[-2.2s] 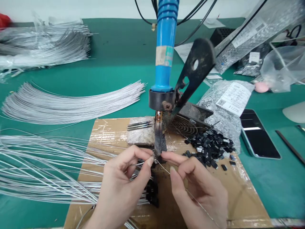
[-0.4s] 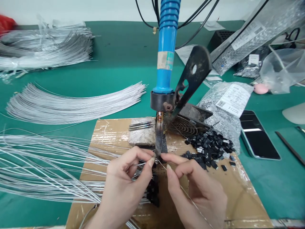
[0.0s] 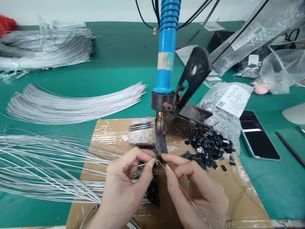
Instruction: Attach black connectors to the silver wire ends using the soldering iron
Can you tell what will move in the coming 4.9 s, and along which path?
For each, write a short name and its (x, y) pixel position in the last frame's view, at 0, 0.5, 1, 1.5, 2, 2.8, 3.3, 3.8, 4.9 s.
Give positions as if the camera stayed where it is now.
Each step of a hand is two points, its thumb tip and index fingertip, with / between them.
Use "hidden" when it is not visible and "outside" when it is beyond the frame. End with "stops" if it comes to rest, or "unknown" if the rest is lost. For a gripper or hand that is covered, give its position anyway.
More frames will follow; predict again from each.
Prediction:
left hand: (153, 160)/(155, 167) (152, 161)/(157, 168) (152, 161)/(157, 169) (152, 162)/(155, 169) (153, 160)/(153, 165) (153, 159)/(153, 163) (153, 161)/(153, 164) (153, 160)/(153, 164) (109, 110)/(107, 113)
right hand: (168, 171)/(173, 184) (168, 171)/(172, 184) (168, 170)/(171, 183) (167, 170)/(170, 183) (167, 168)/(170, 181) (167, 169)/(172, 182) (167, 169)/(171, 182) (168, 169)/(172, 183) (232, 162)/(212, 163)

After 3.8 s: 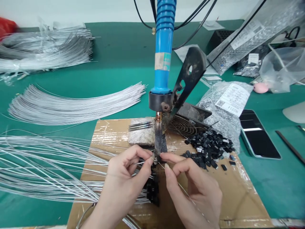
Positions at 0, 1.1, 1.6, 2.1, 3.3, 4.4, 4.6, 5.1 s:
thin solder wire: (185, 192) hidden (236, 167) (203, 198) (196, 211) (230, 203) (226, 199) (193, 200)
silver wire pair: hidden hidden (78, 127) (85, 189) (128, 183) (139, 174) (136, 169) (132, 169)
left hand: (153, 160)/(152, 164) (109, 110)/(107, 113) (99, 117)/(99, 120) (87, 186)/(92, 187) (131, 178)/(124, 192) (144, 171)/(141, 186) (142, 167)/(137, 180) (142, 166)/(137, 177)
right hand: (168, 168)/(172, 182) (232, 161)/(212, 162) (228, 159)/(211, 163) (184, 189)/(179, 185) (160, 195)/(164, 203) (195, 172)/(192, 174) (197, 175)/(195, 174) (173, 178)/(168, 169)

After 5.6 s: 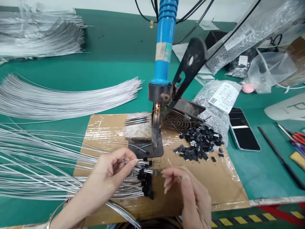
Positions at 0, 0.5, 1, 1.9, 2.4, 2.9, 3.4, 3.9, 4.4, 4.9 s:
thin solder wire: (187, 190) (185, 186) (184, 180) (174, 177) (177, 175) (177, 176) (176, 177) (173, 177) (177, 174) (174, 178)
silver wire pair: (128, 162) (128, 162) (132, 164) (135, 167) stops
left hand: (137, 158)/(133, 169) (139, 158)/(134, 168) (143, 161)/(141, 171) (145, 163)/(143, 174) (145, 165)/(141, 177) (145, 163)/(144, 175) (144, 161)/(144, 169) (144, 163)/(146, 171) (143, 165)/(146, 175) (144, 163)/(146, 170)
right hand: (177, 173)/(159, 172) (180, 161)/(157, 162) (171, 162)/(159, 168) (152, 164)/(148, 166) (153, 164)/(151, 173) (155, 163)/(150, 170) (156, 160)/(149, 162) (152, 163)/(148, 168) (152, 166)/(152, 174) (155, 163)/(150, 169)

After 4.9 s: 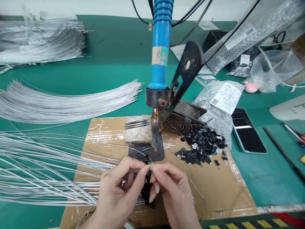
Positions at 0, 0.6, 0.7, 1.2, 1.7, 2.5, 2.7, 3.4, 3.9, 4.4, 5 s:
thin solder wire: (176, 184) (210, 186) (208, 189) (213, 187) (187, 184) (185, 187) (188, 194) (185, 192) (182, 190) (182, 185) (183, 187)
silver wire pair: (136, 170) (133, 168) (133, 168) (134, 170) (135, 171) (137, 171) (137, 171) (136, 165) (135, 162) stops
small black connector: (183, 158) (183, 158) (183, 158) (185, 162) (156, 165) (154, 168) (153, 168) (152, 161) (152, 158) (152, 154) (152, 155)
left hand: (144, 167)/(147, 175) (144, 164)/(145, 165) (143, 164)/(144, 167) (145, 167)/(146, 174) (146, 166)/(145, 173) (149, 169)/(150, 175) (149, 168)/(149, 173) (149, 162)/(149, 168) (148, 159)/(149, 165) (150, 154)/(151, 159) (150, 156)/(151, 162)
right hand: (155, 168)/(151, 174) (188, 162)/(186, 158) (186, 161)/(186, 158) (186, 160)/(185, 162) (159, 163)/(156, 164) (157, 164)/(152, 166) (174, 163)/(160, 154) (171, 167)/(175, 185) (166, 167)/(170, 185) (165, 165)/(170, 180) (164, 166)/(171, 182)

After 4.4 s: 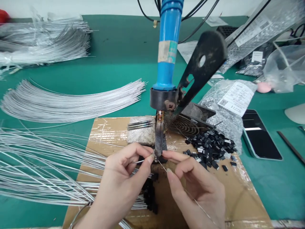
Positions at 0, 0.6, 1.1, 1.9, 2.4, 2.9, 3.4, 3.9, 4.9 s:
left hand: (153, 157)/(155, 163) (153, 159)/(154, 166) (152, 159)/(153, 166) (151, 161)/(153, 168) (151, 161)/(153, 169) (151, 162)/(154, 169) (151, 162)/(154, 169) (150, 161)/(156, 168) (150, 163)/(154, 171)
right hand: (169, 170)/(174, 187) (168, 171)/(176, 189) (169, 170)/(175, 189) (168, 170)/(172, 189) (167, 171)/(172, 188) (167, 171)/(172, 187) (166, 171)/(170, 186) (166, 172)/(169, 186) (165, 172)/(167, 184)

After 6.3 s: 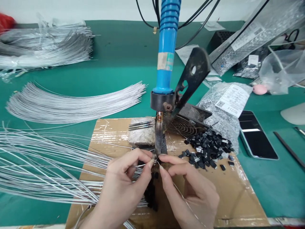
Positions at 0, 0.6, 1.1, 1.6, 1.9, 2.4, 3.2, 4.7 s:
thin solder wire: (181, 196) (227, 171) hidden hidden hidden hidden hidden (178, 209)
silver wire pair: hidden hidden hidden hidden hidden hidden (96, 106) (103, 189)
left hand: (149, 162)/(154, 168) (135, 162)/(136, 167) (136, 164)/(137, 169) (138, 165)/(139, 171) (138, 166)/(140, 172) (117, 140)/(121, 139) (105, 102)/(106, 103) (116, 182)/(116, 194)
right hand: (164, 171)/(165, 182) (242, 162)/(215, 154) (219, 164)/(198, 158) (214, 164)/(196, 160) (213, 164)/(194, 160) (210, 164)/(194, 162) (204, 160)/(190, 161) (153, 192)/(150, 203)

